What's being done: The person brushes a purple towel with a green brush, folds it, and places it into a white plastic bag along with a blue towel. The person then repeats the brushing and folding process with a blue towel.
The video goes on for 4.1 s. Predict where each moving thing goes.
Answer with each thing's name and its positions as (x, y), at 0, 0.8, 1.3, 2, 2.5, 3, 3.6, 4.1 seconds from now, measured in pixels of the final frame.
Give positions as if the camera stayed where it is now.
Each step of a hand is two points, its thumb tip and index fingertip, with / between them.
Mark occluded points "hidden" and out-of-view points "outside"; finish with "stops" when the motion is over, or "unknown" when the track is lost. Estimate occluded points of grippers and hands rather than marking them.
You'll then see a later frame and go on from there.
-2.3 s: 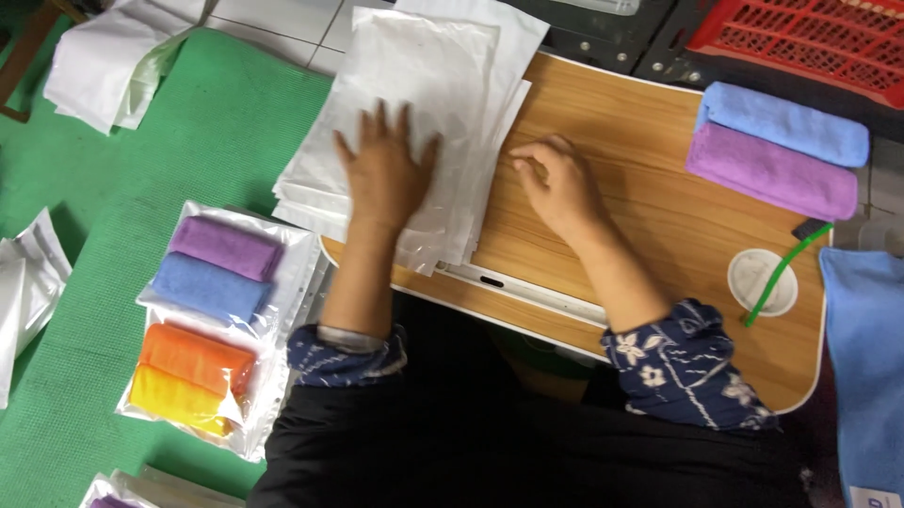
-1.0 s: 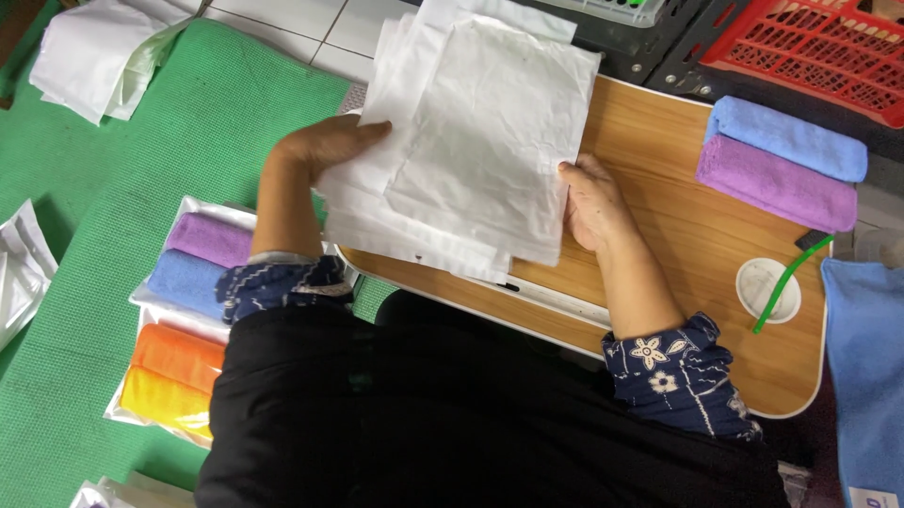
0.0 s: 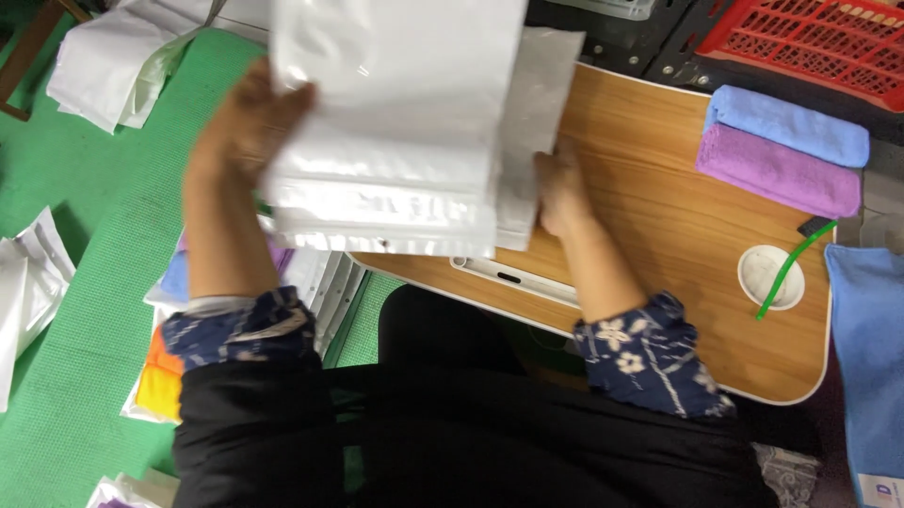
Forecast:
stack of white plastic bags: (388, 148) (436, 153) (443, 137) stops
white plastic bag with clear front: (395, 78) (439, 120) (445, 92) (586, 154) (585, 125) (576, 124) (577, 115) (584, 109)
wrinkled white plastic bag: (540, 127) (508, 215) stops
left hand: (315, 92)/(302, 65) (375, 129)/(360, 113) (370, 93)/(368, 84) (619, 241)/(623, 215) (622, 219)/(623, 198) (616, 213)/(621, 201) (693, 205)/(705, 187) (701, 128)/(711, 170)
right hand: (532, 163)/(531, 139) (522, 142)/(531, 126) (532, 143)/(550, 116) (686, 184)/(697, 149) (704, 175)/(716, 165) (713, 170)/(727, 146) (705, 177)/(713, 155) (740, 189)/(731, 170)

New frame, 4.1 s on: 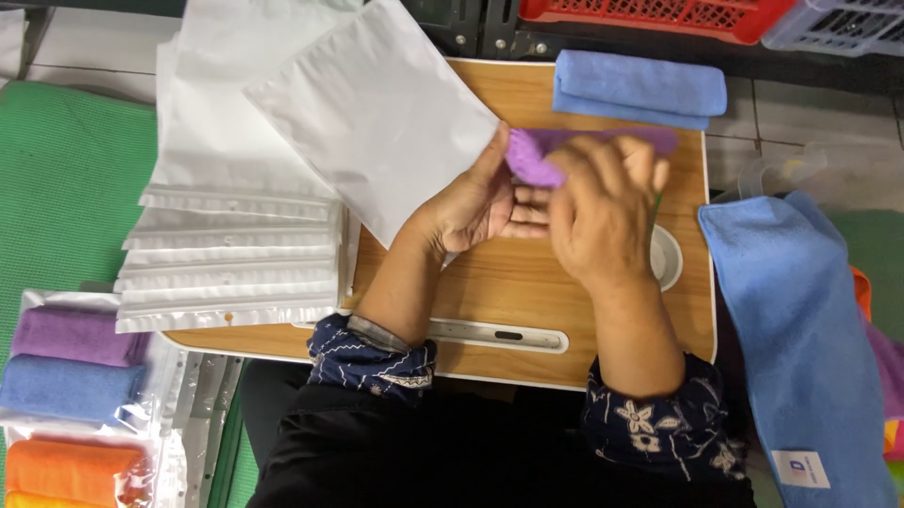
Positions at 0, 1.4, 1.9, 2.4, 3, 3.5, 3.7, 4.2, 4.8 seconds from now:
white plastic bag with clear front: (379, 120) (394, 130) (377, 123) (383, 116) (372, 117) (378, 112) (379, 110) (381, 103) (400, 92)
folded purple towel: (579, 152) (580, 187) (558, 185) (558, 185) (574, 192) (564, 196) (557, 193) (505, 222) (514, 228)
left hand: (502, 123)/(554, 157) (460, 230)/(453, 203) (454, 202)/(452, 197) (449, 185)/(455, 177) (470, 202)/(466, 194) (453, 202)/(459, 200) (454, 200)/(468, 186) (457, 202)/(459, 165) (453, 179)/(476, 139)
right hand: (567, 185)/(551, 165) (599, 152)/(609, 127) (527, 198)/(504, 186) (493, 231)/(478, 222) (600, 164)/(618, 131) (580, 174)/(617, 114) (577, 169)/(617, 104) (521, 196)/(525, 159) (516, 202)/(516, 156)

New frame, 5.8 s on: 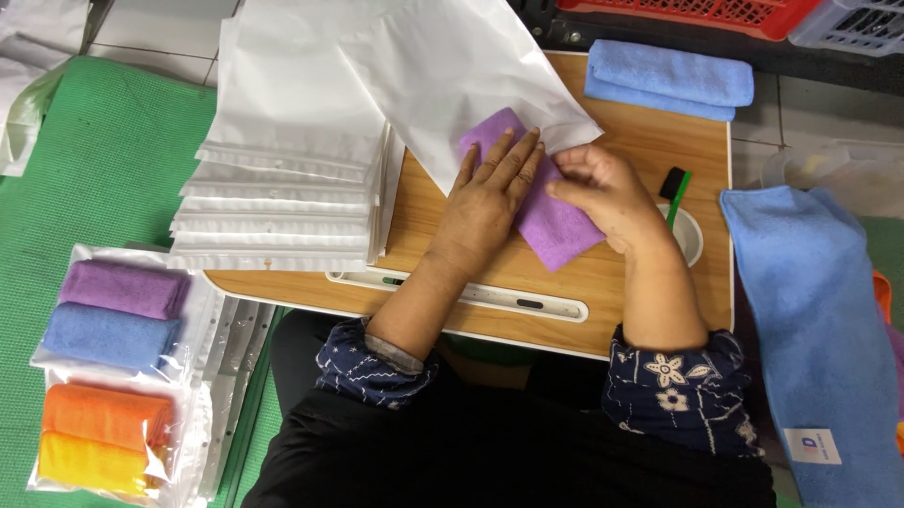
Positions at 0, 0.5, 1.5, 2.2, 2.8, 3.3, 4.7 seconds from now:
white plastic bag with clear front: (466, 82) (479, 103) (508, 148) (492, 151) (490, 150) (496, 148) (485, 150)
folded purple towel: (534, 192) (512, 186) (498, 176) (438, 141) (462, 157) stops
folded blue towel: (668, 79) (668, 79) (668, 79) (668, 79) (668, 79) (666, 80) (582, 190)
left hand: (514, 184)/(543, 146) (540, 224)/(574, 187) (544, 251)/(584, 213) (522, 237)/(563, 201) (525, 246)/(561, 211) (541, 282)/(565, 248) (590, 243)/(562, 164)
right hand: (549, 186)/(549, 154) (545, 214)/(533, 190) (548, 268)/(544, 240) (485, 224)/(479, 211) (548, 270)/(537, 267) (594, 118)/(607, 61) (610, 167)/(597, 159)

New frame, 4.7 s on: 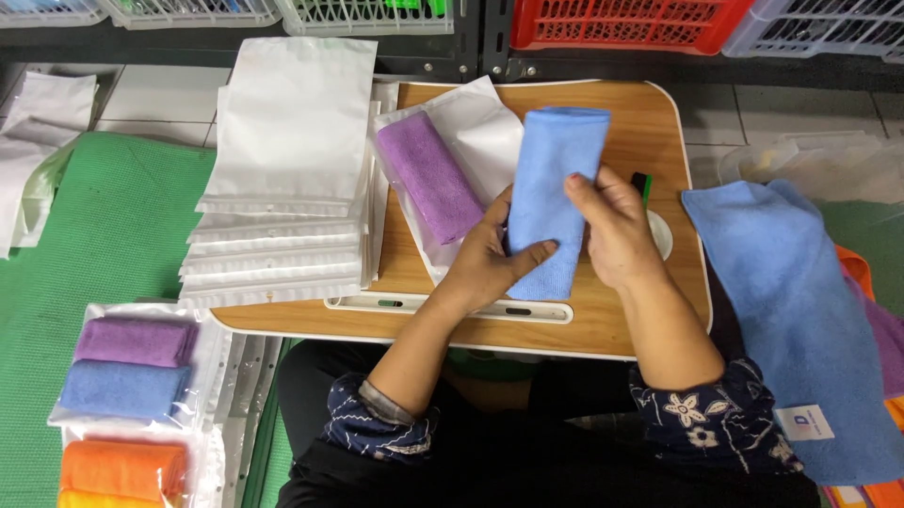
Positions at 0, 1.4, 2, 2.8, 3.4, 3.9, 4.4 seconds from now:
white plastic bag with clear front: (459, 172) (489, 166) (493, 176) (492, 182) (500, 187) (494, 191) (518, 216)
folded purple towel: (429, 176) (429, 176) (429, 176) (429, 176) (429, 176) (455, 198) (475, 211)
folded blue towel: (554, 200) (589, 286) (573, 264) (550, 216) (514, 168) (504, 165) (526, 186)
left hand: (562, 245)/(530, 178) (527, 240)/(523, 239) (540, 252)/(541, 253) (556, 251)/(574, 217) (571, 253)/(591, 220) (595, 280)/(587, 219) (526, 228)/(502, 176)
right hand: (572, 176)/(561, 171) (582, 252)/(595, 232) (592, 263)/(611, 246) (581, 295)/(571, 266) (562, 274)/(558, 253) (567, 280)/(555, 233) (566, 320)/(555, 266)

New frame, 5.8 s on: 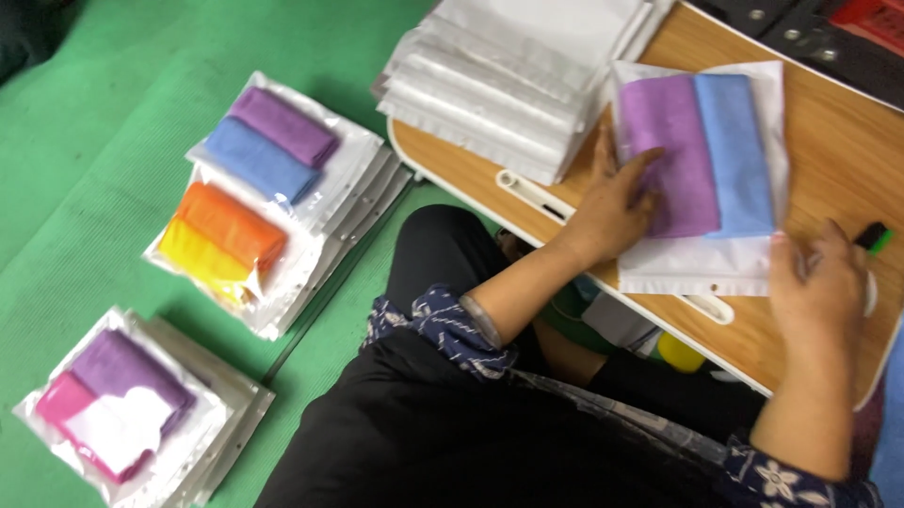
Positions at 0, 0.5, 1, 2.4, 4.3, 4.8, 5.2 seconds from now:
white plastic bag with clear front: (699, 176) (731, 180) (483, 129) (243, 226) stops
folded purple towel: (667, 155) (704, 167) (411, 119) (205, 253) stops
folded blue towel: (734, 155) (758, 162) (522, 84) (227, 221) stops
blue towel with white label: (890, 437) hidden hidden hidden outside outside (893, 166)
left hand: (651, 197)/(663, 152) (671, 223)/(693, 164) (342, 169)/(289, 83) (191, 235)/(163, 212) outside outside unknown
right hand: (781, 238)/(827, 224) (795, 262)/(785, 272) (612, 176)/(622, 134) (325, 221)/(310, 215) outside unknown

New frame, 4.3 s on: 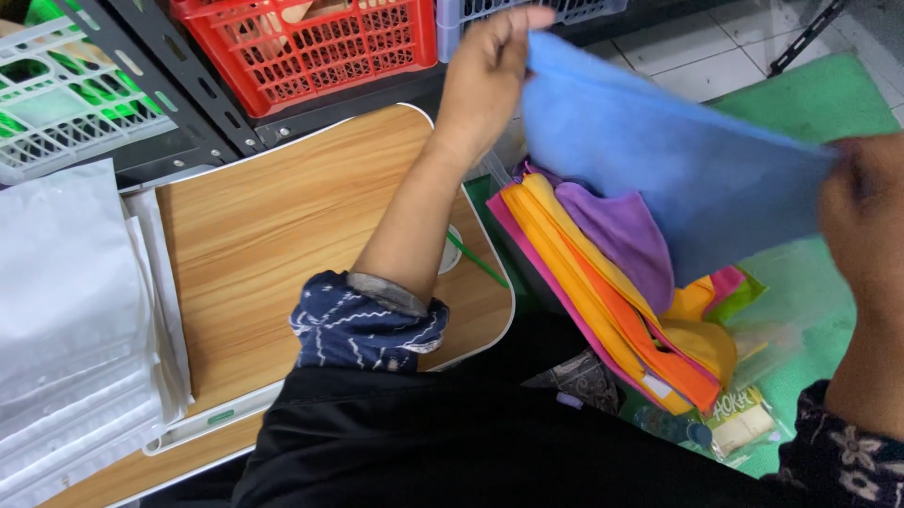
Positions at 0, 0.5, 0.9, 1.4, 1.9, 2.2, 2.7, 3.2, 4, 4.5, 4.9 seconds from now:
blue towel with white label: (664, 162) (535, 83) (357, 179) (278, 208) (305, 238) (306, 232) (326, 252) (347, 250) stops
green brush: (476, 258) (476, 258) (476, 258) (476, 258) (481, 252) (504, 246) (481, 273) (359, 322) (407, 334) (327, 372) (496, 264)
left hand: (519, 31)/(550, 18) (127, 54)/(141, 51) unknown

